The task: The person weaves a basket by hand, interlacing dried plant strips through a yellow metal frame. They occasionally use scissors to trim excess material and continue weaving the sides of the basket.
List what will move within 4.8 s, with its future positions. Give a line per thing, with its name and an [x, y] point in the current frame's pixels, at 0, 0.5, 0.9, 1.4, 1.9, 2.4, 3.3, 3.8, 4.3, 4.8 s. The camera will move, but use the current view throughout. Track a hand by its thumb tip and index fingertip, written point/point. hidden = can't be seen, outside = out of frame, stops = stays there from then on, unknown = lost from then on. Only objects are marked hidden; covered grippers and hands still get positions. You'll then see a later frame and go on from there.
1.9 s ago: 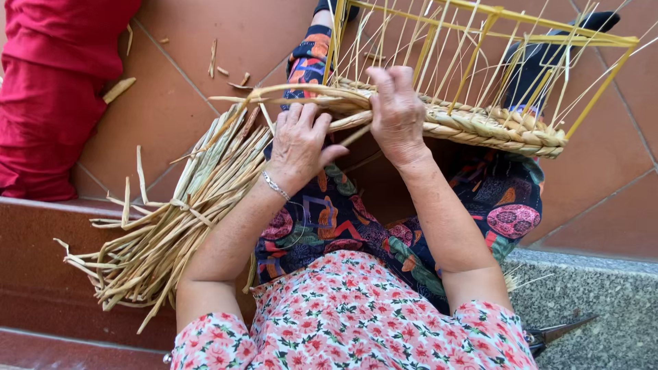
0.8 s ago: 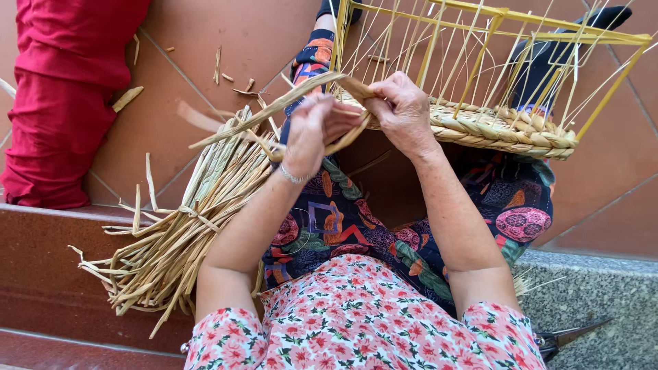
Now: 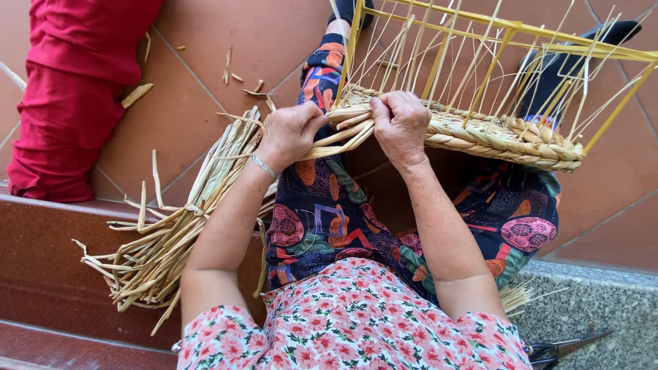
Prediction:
yellow-framed partly woven basket: [481, 98] [477, 105] [462, 117] [469, 106] [456, 115] [467, 104] [452, 118] [464, 105] [470, 101] [467, 93]
left hand: [325, 120]/[316, 119] [321, 145]/[322, 138] [326, 137]/[327, 119] [352, 97]/[354, 106] [353, 135]/[341, 106] [356, 137]/[344, 137] [329, 153]/[318, 150] [350, 110]/[352, 94] [348, 93]/[353, 102] [316, 93]/[323, 110]
right hand: [374, 98]/[379, 105] [366, 114]/[361, 106] [356, 124]/[358, 114] [365, 123]/[361, 116] [357, 136]/[352, 122] [360, 118]/[365, 116] [358, 136]/[352, 121] [360, 114]/[366, 96] [346, 121]/[358, 114] [351, 106]/[360, 104]

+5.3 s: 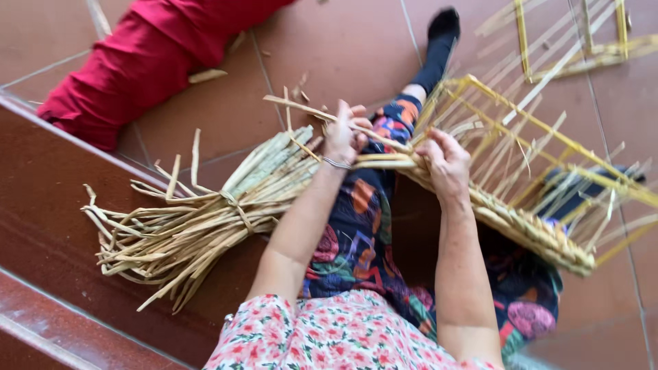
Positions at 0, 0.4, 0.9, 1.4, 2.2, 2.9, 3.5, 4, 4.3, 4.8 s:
yellow-framed partly woven basket: [519, 180] [530, 181] [533, 186] [539, 145] [524, 180] [509, 173] [541, 186] [530, 180] [553, 191] [526, 181]
left hand: [348, 104]/[368, 114] [387, 169]/[380, 159] [403, 132]/[407, 122] [405, 140]/[391, 101] [479, 231]/[496, 222] [531, 221]/[525, 206] [527, 269]/[545, 242] [490, 233]/[497, 228] [507, 270]/[543, 246] [510, 228]/[514, 218]
right hand: [427, 144]/[425, 133] [427, 151]/[425, 135] [414, 150]/[423, 149] [603, 171]/[602, 152] [561, 247]/[581, 225] [555, 247]/[553, 239] [557, 255]/[561, 246] [572, 248]/[574, 253] [583, 252]/[603, 250] [547, 252]/[553, 243]

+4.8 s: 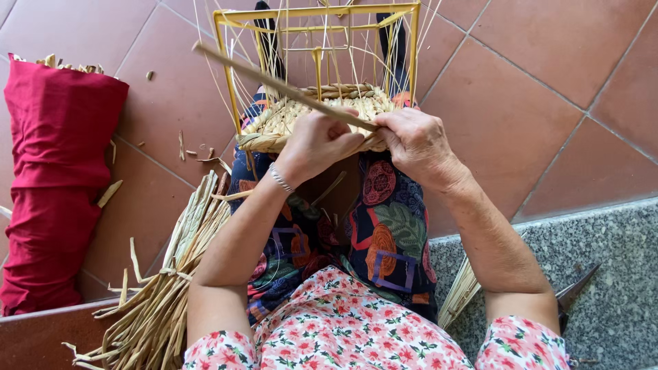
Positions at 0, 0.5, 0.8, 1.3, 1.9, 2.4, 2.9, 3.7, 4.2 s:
yellow-framed partly woven basket: [321, 87] [318, 83] [327, 85] [325, 90] [349, 57] [336, 59] [347, 93] [313, 101] [223, 129]
tied bundle of dried plant strips: [173, 280] [173, 280] [173, 280] [173, 280] [173, 280] [173, 280] [173, 280] [173, 280] [173, 294]
dried plant strip: hidden hidden hidden hidden hidden [207, 173] [250, 129] [283, 149] [219, 190]
left hand: [354, 131]/[354, 120] [367, 140]/[363, 136] [350, 145]/[341, 124] [300, 139]/[289, 138] [208, 180]/[208, 183] [202, 163]/[191, 151] [234, 152]/[241, 139] [270, 160]/[268, 150] [204, 277]/[159, 239]
right hand: [380, 130]/[376, 120] [379, 118]/[374, 109] [378, 126]/[373, 123] [381, 110]/[389, 119] [433, 69]/[431, 77] [419, 88]/[427, 90] [399, 121]/[401, 120] [331, 154]/[338, 133] [268, 156]/[256, 153]

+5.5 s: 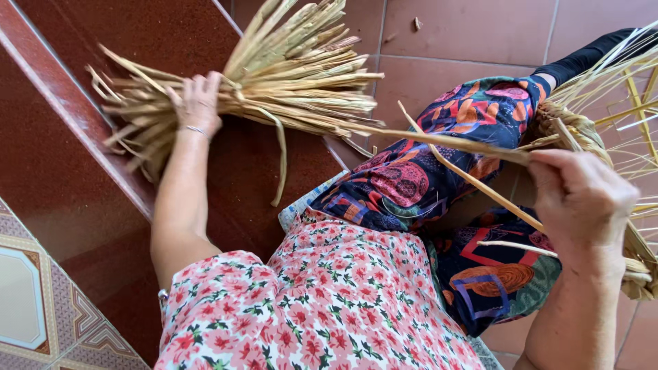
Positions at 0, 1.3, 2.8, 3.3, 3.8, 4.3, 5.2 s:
yellow-framed partly woven basket: [607, 164] outside outside outside outside outside outside
tied bundle of dried plant strips: [228, 95] [370, 184] stops
dried plant strip: [447, 142] [598, 202] outside outside [598, 200] [615, 237] hidden
left hand: [205, 112]/[214, 76] [646, 273]/[650, 263] outside outside/[654, 257] [607, 238]/[637, 240] [592, 255]/[622, 242] [632, 227]/outside
right hand: [537, 161]/[541, 159] outside outside outside [643, 287]/[643, 286] outside outside

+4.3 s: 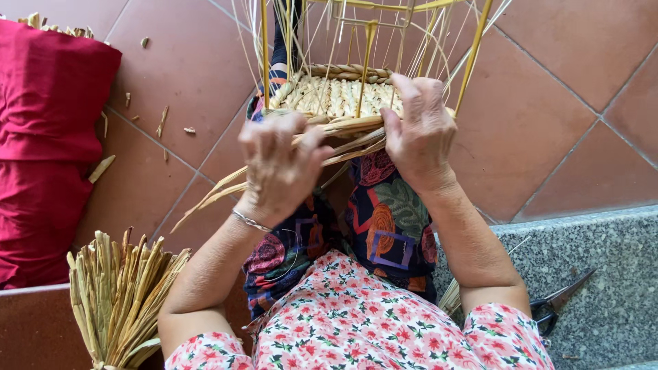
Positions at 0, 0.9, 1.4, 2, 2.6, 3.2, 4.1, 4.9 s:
yellow-framed partly woven basket: [362, 67] [363, 71] [367, 80] [360, 75] [370, 80] [388, 70] [385, 78] [380, 69]
left hand: [332, 148]/[318, 131] [343, 101]/[355, 77] [365, 93]/[370, 76] [345, 123]/[338, 95] [344, 160]/[348, 167] [313, 184]/[316, 174] [271, 197]/[285, 194] [324, 165]/[321, 160]
right hand: [386, 109]/[391, 94] [371, 101]/[376, 93] [371, 121]/[365, 112] [354, 119]/[366, 105] [359, 106]/[368, 103] [373, 103]/[382, 94] [367, 113]/[389, 77] [376, 134]/[367, 113]

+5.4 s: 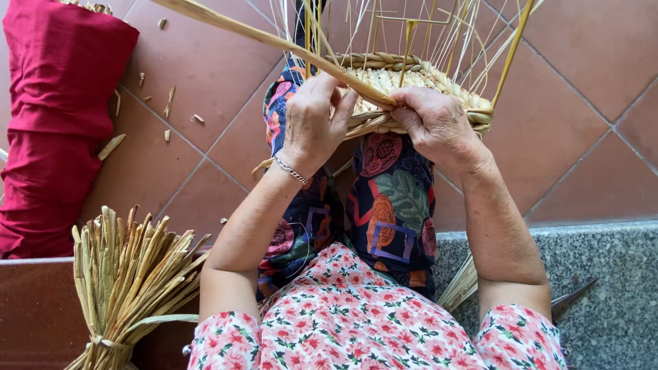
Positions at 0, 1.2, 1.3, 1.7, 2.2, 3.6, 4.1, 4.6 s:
yellow-framed partly woven basket: [401, 62] [387, 79] [372, 77] [348, 77] [377, 78] [406, 82] [407, 74] [413, 78]
dried plant strip: hidden hidden hidden [146, 243] [150, 207] [291, 135] [282, 137] [282, 144]
left hand: [355, 99]/[346, 87] [293, 126]/[277, 127] [216, 132]/[207, 133] [150, 223]/[142, 224] [180, 119]/[175, 110] [335, 176]/[332, 154] [331, 136]/[338, 126] [367, 97]/[361, 95]
right hand: [393, 111]/[388, 100] [389, 103]/[393, 107] [401, 100]/[401, 103] [415, 103]/[409, 104] [388, 108]/[394, 108] [376, 111]/[375, 102] [377, 118]/[378, 105] [391, 117]/[388, 109]

